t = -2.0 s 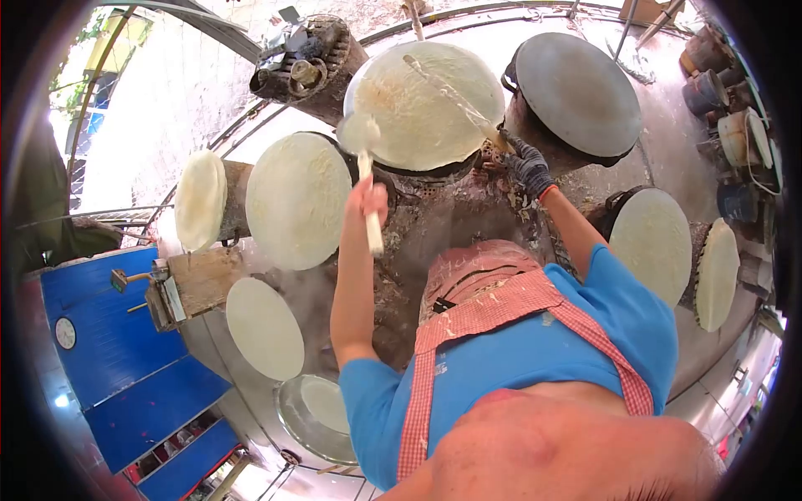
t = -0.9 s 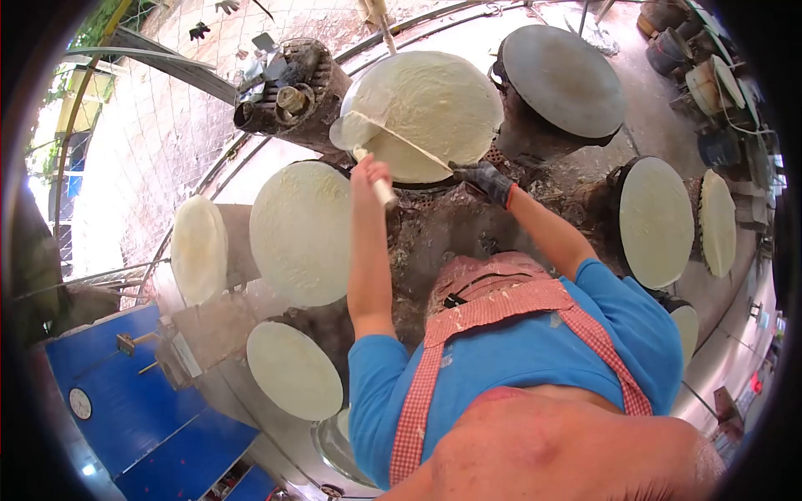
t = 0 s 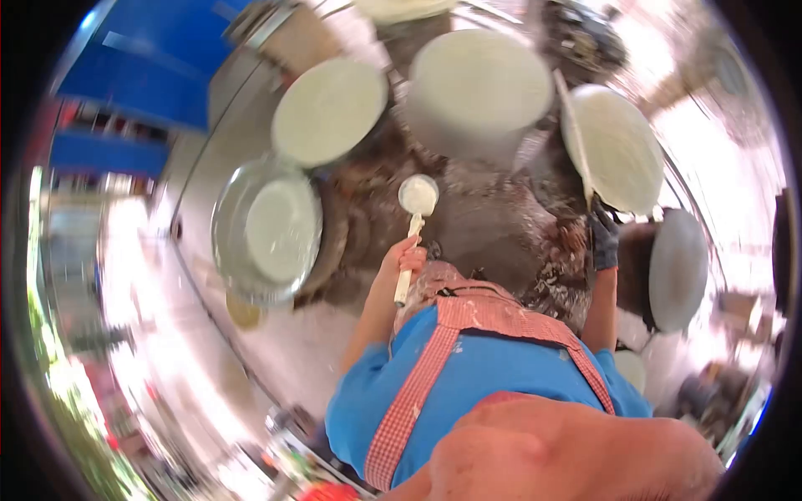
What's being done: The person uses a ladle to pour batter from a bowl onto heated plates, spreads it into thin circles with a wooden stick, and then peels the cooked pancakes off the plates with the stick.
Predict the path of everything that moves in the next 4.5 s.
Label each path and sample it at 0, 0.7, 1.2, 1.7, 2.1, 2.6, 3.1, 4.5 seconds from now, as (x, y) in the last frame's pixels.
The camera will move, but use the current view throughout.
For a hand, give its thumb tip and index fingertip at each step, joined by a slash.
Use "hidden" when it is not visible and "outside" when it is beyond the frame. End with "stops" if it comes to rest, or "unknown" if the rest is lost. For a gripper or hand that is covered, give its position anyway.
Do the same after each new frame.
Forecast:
metal ladle with batter-coated handle: (415, 228) (284, 268) (286, 241) (131, 251) (136, 252) (214, 244) (405, 217) (723, 240)
flat wooden spreading stick: (576, 140) (285, 230) (296, 230) (185, 186) (183, 196) (273, 227) (463, 241) (690, 289)
left hand: (411, 231)/(408, 245) (287, 267)/(286, 266) (290, 242)/(290, 246) (136, 258)/(142, 266) (146, 268)/(151, 268) (215, 261)/(219, 271) (389, 228)/(404, 229) (702, 235)/(718, 245)
right hand: (587, 215)/(591, 200) (300, 217)/(304, 211) (312, 234)/(325, 227) (227, 188)/(230, 169) (232, 203)/(234, 185) (318, 249)/(329, 242) (482, 308)/(490, 307) (668, 305)/(667, 309)

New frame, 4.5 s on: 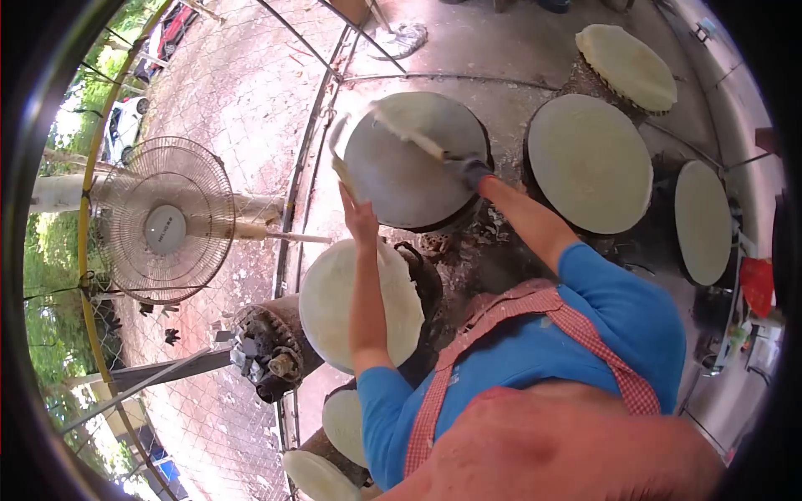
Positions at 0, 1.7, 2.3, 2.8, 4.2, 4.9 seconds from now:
metal ladle with batter-coated handle: (341, 169) (383, 292) (389, 321) (390, 354) (391, 366) (399, 341)
flat wooden spreading stick: (414, 135) (396, 129) (414, 170) (445, 175) (469, 188) (469, 130)
left hand: (362, 198)/(355, 183) (420, 309)/(400, 303) (426, 332)/(409, 328) (423, 365)/(404, 359) (412, 389)/(412, 375) (423, 367)/(425, 368)
right hand: (451, 157)/(454, 148) (449, 129)/(441, 125) (462, 139)/(464, 143) (514, 128)/(513, 130) (503, 220)/(508, 218) (479, 133)/(471, 141)

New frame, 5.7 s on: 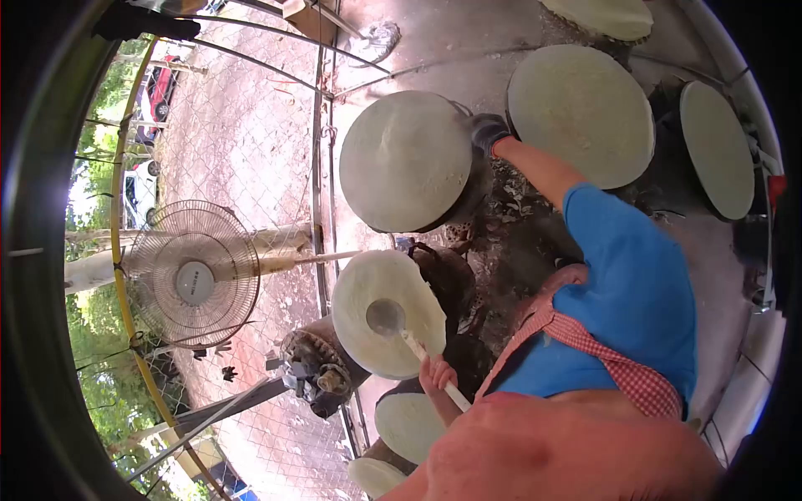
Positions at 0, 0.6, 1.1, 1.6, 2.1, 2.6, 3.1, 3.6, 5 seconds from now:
metal ladle with batter-coated handle: (412, 343) (392, 231) (444, 278) (501, 356) (499, 415) (532, 380) (612, 309) (615, 319) (623, 246)
flat wooden spreading stick: (454, 110) (448, 163) (442, 212) (432, 232) (388, 348) (493, 297) (691, 196) (602, 217) hidden
thin round pancake: (581, 115) (581, 115) (581, 115) (581, 115) (581, 115) (581, 115) (581, 115) (581, 115) outside
left hand: (424, 358)/(421, 341) (407, 226)/(406, 238) (449, 288)/(454, 306) (526, 378)/(509, 363) (508, 420)/(516, 433) (540, 397)/(540, 413) (606, 327)/(609, 346) (611, 334)/(613, 356) (627, 273)/(632, 294)
right hand: (458, 126)/(464, 120) (515, 160)/(512, 154) (534, 230)/(528, 216) (510, 248)/(509, 234) (433, 337)/(419, 325) (550, 297)/(541, 279) (720, 249)/(723, 234) (658, 194)/(650, 180) outside

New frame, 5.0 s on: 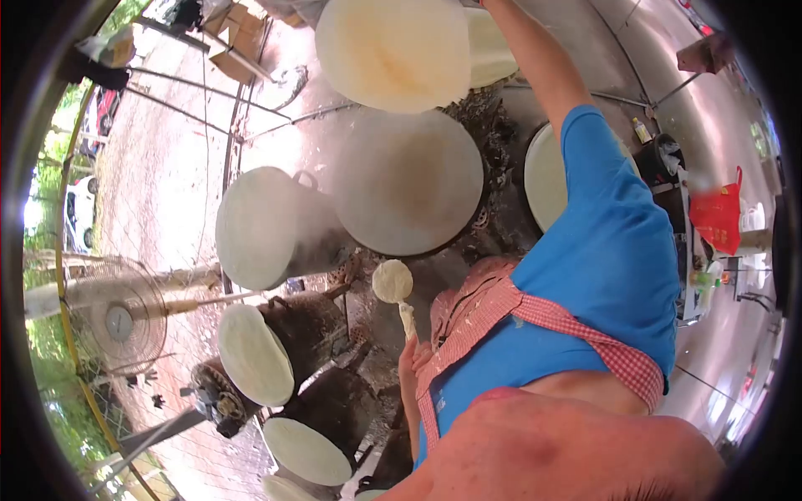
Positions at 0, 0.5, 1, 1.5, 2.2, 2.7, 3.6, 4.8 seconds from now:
metal ladle with batter-coated handle: (406, 313) (397, 304) (370, 355) (353, 432) (350, 425) (360, 407) (385, 363) (526, 467)
flat wooden spreading stick: hidden (533, 40) (380, 152) (240, 305) (199, 288) (253, 214) (378, 96) (488, 488)
thin round pancake: (393, 50) (458, 49) (443, 61) (443, 61) (443, 61) (443, 61) hidden hidden
thin round pancake: (256, 354) (256, 354) (256, 354) (256, 358) (251, 338) (310, 227) (448, 50) (448, 50)
left hand: (411, 337)/(413, 355) (404, 327)/(410, 348) (380, 366)/(389, 382) (365, 440)/(366, 438) (360, 433)/(367, 444) unknown
right hand: outside (514, 59)/(512, 64) (389, 140)/(383, 139) (269, 332)/(278, 319) (236, 305)/(243, 295) unknown

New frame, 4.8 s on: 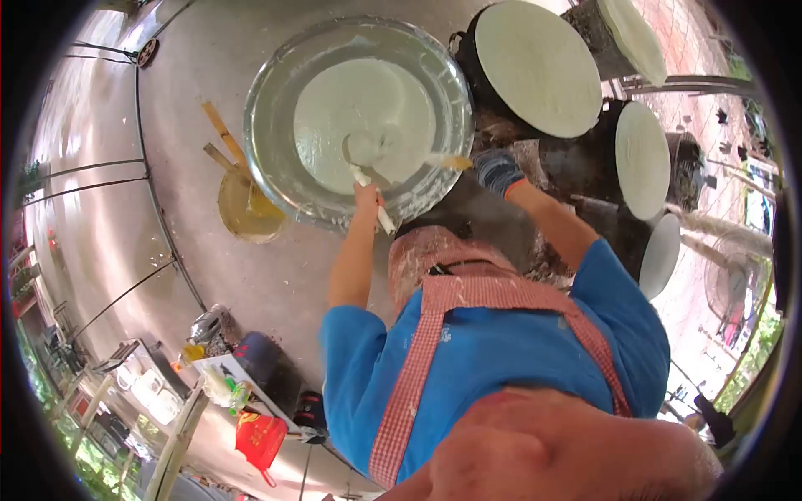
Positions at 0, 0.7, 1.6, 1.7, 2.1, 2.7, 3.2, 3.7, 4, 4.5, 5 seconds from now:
metal ladle with batter-coated handle: (363, 178) (467, 140) (268, 258) (270, 202) (415, 115) (657, 255) (686, 279) (692, 261) (679, 243) (654, 232) (649, 232)
flat wooden spreading stick: (439, 160) (539, 69) (508, 73) (481, 55) (505, 117) (628, 265) (664, 335) (668, 291) (676, 274) (659, 289) (662, 265)
left hand: (373, 182)/(368, 183) (469, 192)/(447, 192) (330, 298)/(330, 330) (319, 237)/(327, 266) (412, 175)/(408, 211) (649, 257)/(652, 261) (677, 285)/(680, 276) (677, 260)/(688, 257) (668, 247)/(679, 238) (641, 238)/(650, 226) (636, 244)/(645, 229)
right hand: (473, 165)/(480, 158) (582, 152)/(587, 127) (593, 183)/(594, 158) (572, 173)/(568, 153) (553, 205)/(555, 198) (607, 312)/(602, 311) (641, 356)/(647, 354) (651, 315)/(648, 309) (658, 288)/(656, 289) (642, 295)/(641, 294) (646, 296)/(647, 294)

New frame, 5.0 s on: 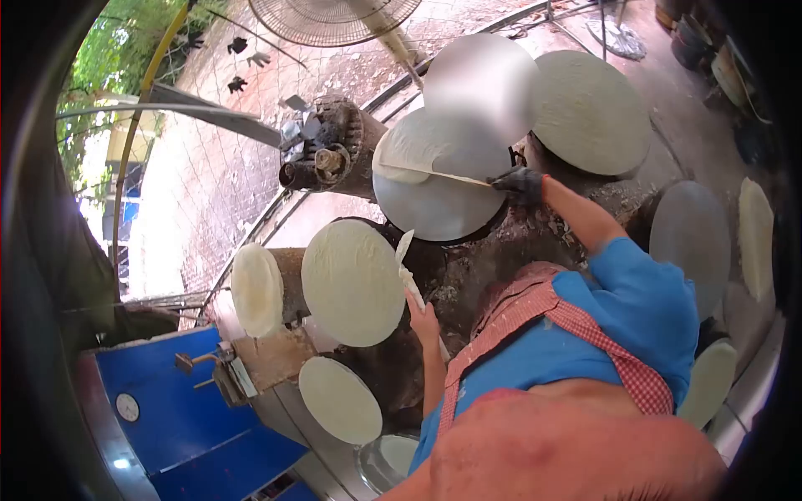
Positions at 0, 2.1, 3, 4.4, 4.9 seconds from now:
metal ladle with batter-coated handle: (407, 278) (415, 377) (416, 398) (446, 349) (422, 352)
flat wooden spreading stick: (441, 174) (489, 236) (463, 252) (478, 193) (499, 135)
left hand: (428, 306)/(406, 292) (437, 397)/(417, 383) (427, 422)/(432, 432) (453, 367)/(455, 368) (430, 369)/(430, 380)
right hand: (499, 176)/(497, 173) (536, 273)/(530, 262) (498, 268)/(496, 258) (507, 208)/(508, 197) (526, 183)/(526, 180)

